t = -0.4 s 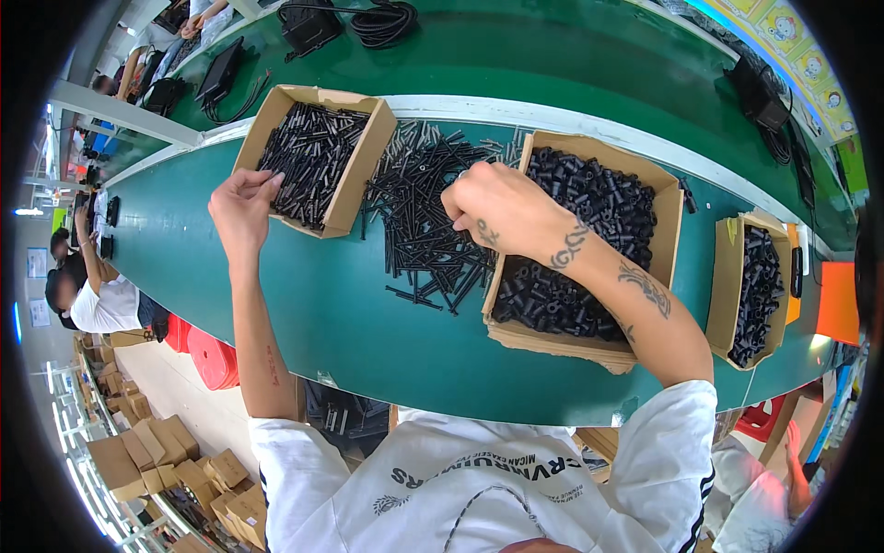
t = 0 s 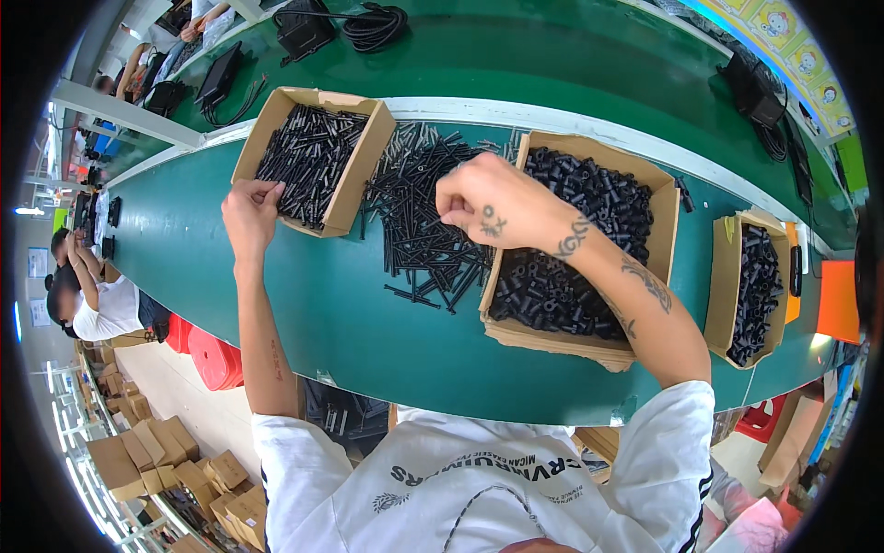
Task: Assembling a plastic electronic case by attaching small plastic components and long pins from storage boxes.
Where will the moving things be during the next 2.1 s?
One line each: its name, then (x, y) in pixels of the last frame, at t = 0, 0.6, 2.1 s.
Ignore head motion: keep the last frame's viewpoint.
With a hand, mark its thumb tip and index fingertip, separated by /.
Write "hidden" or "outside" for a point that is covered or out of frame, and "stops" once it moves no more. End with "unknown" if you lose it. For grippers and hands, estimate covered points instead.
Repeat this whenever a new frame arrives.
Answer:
thin black pin: hidden (460, 168) (448, 143)
left hand: (279, 185)/(272, 187) (342, 168)/(347, 153) (397, 139)/(401, 129)
right hand: (454, 217)/(450, 212) (449, 127)/(447, 149) (450, 150)/(450, 164)

